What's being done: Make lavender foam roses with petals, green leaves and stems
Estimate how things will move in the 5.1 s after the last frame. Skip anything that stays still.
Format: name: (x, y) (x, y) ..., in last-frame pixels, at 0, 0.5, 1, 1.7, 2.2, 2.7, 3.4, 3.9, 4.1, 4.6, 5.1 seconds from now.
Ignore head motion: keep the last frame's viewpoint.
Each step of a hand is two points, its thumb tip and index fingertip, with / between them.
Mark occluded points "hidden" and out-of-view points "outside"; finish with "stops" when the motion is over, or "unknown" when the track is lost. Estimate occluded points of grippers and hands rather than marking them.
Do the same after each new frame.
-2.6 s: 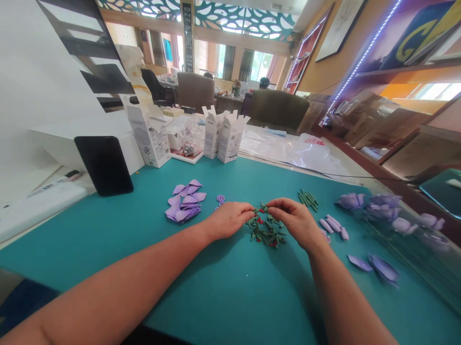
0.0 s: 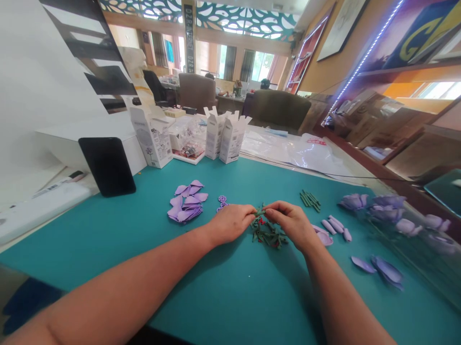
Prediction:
long green stem: (257, 212) (189, 229) hidden hidden (192, 223) (196, 224) (198, 222) stops
right hand: (265, 211)/(263, 214) (284, 206)/(282, 211) (294, 214)/(287, 214) (288, 216)/(283, 219) (287, 217)/(285, 220) (288, 216)/(287, 219) (270, 213)/(267, 214) stops

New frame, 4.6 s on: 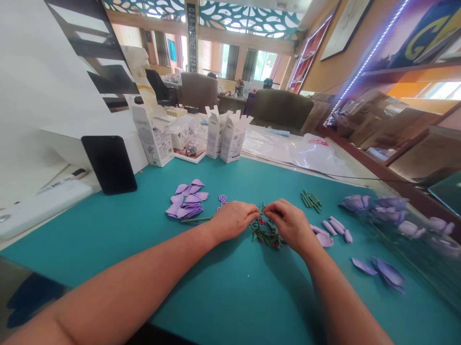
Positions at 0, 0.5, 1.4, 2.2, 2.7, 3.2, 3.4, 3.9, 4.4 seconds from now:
long green stem: (199, 220) (199, 221) (187, 227) (182, 229) hidden hidden hidden hidden hidden
left hand: (259, 215)/(256, 221) (260, 215)/(257, 222) (255, 214)/(258, 218) (250, 215)/(259, 214) (251, 217)/(260, 219) (250, 217)/(259, 216) (250, 217)/(259, 215) (248, 215)/(259, 214) (246, 216)/(258, 213)
right hand: (267, 213)/(264, 216) (266, 213)/(265, 216) (284, 203)/(276, 202) (292, 222)/(285, 221) (280, 221)/(274, 221) (279, 224)/(275, 225) (279, 224)/(275, 226) (281, 220)/(275, 221) (278, 229)/(274, 230)

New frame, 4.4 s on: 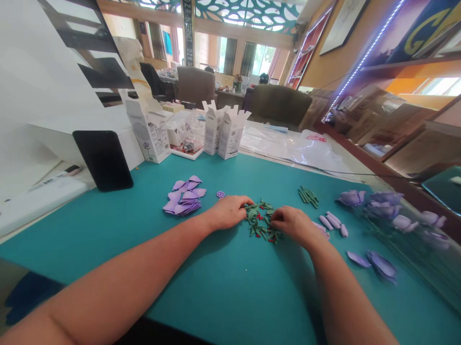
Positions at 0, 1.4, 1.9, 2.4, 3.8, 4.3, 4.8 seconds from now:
long green stem: hidden (181, 223) (181, 223) (186, 220) (190, 215) stops
left hand: (243, 212)/(255, 209) (250, 211)/(258, 211) (250, 209)/(257, 208) (250, 209)/(257, 209) stops
right hand: (275, 224)/(271, 226) (269, 205)/(266, 202) (263, 208)/(266, 204) (259, 209)/(257, 206) (258, 207)/(248, 202) (287, 210)/(282, 212) (288, 218)/(283, 218)

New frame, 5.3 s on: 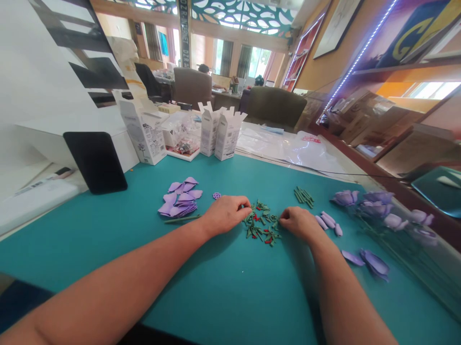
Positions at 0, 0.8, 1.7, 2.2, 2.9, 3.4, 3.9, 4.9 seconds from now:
right hand: (285, 222)/(282, 224) (275, 217)/(269, 217) (272, 223)/(266, 225) (261, 214)/(261, 214) (253, 211)/(256, 210) (260, 208)/(260, 208) (276, 214)/(273, 216) (260, 209)/(264, 211)

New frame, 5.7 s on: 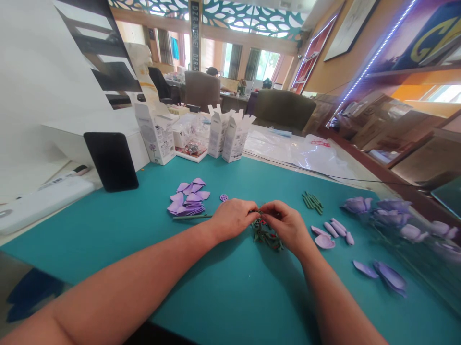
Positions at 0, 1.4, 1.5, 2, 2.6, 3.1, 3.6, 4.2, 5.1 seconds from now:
small green calyx piece: hidden hidden hidden hidden hidden (274, 214) (263, 209) stops
right hand: (261, 215)/(260, 214) (260, 213)/(252, 210) (261, 214)/(253, 209) (293, 211)/(289, 210) (273, 225)/(272, 227) (278, 219)/(276, 221) (269, 213)/(264, 212) stops

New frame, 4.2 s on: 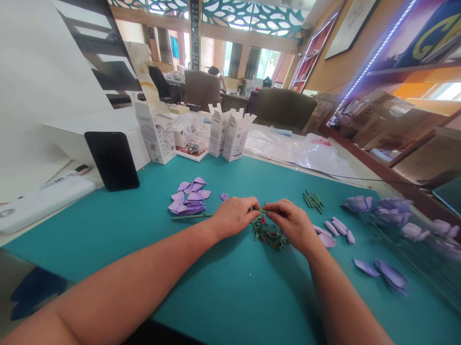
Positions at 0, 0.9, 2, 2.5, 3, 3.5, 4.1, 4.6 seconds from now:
long green stem: (197, 217) (197, 217) (271, 180) (208, 243) (198, 247) (204, 242) (199, 247) (207, 244)
small green calyx piece: (263, 209) (263, 210) (278, 175) (255, 167) (247, 166) (252, 172) (244, 170) (258, 174)
left hand: (258, 213)/(258, 214) (259, 214)/(258, 216) (276, 183)/(271, 187) (255, 171)/(253, 178) (251, 172)/(250, 181) (242, 169)/(251, 186) (251, 174)/(248, 187) (258, 184)/(257, 190)
right hand: (268, 213)/(262, 211) (267, 213)/(262, 213) (282, 176)/(286, 170) (258, 160)/(262, 162) (253, 167)/(257, 168) (256, 168)/(264, 168) (251, 168)/(259, 170) (265, 170)/(271, 169)

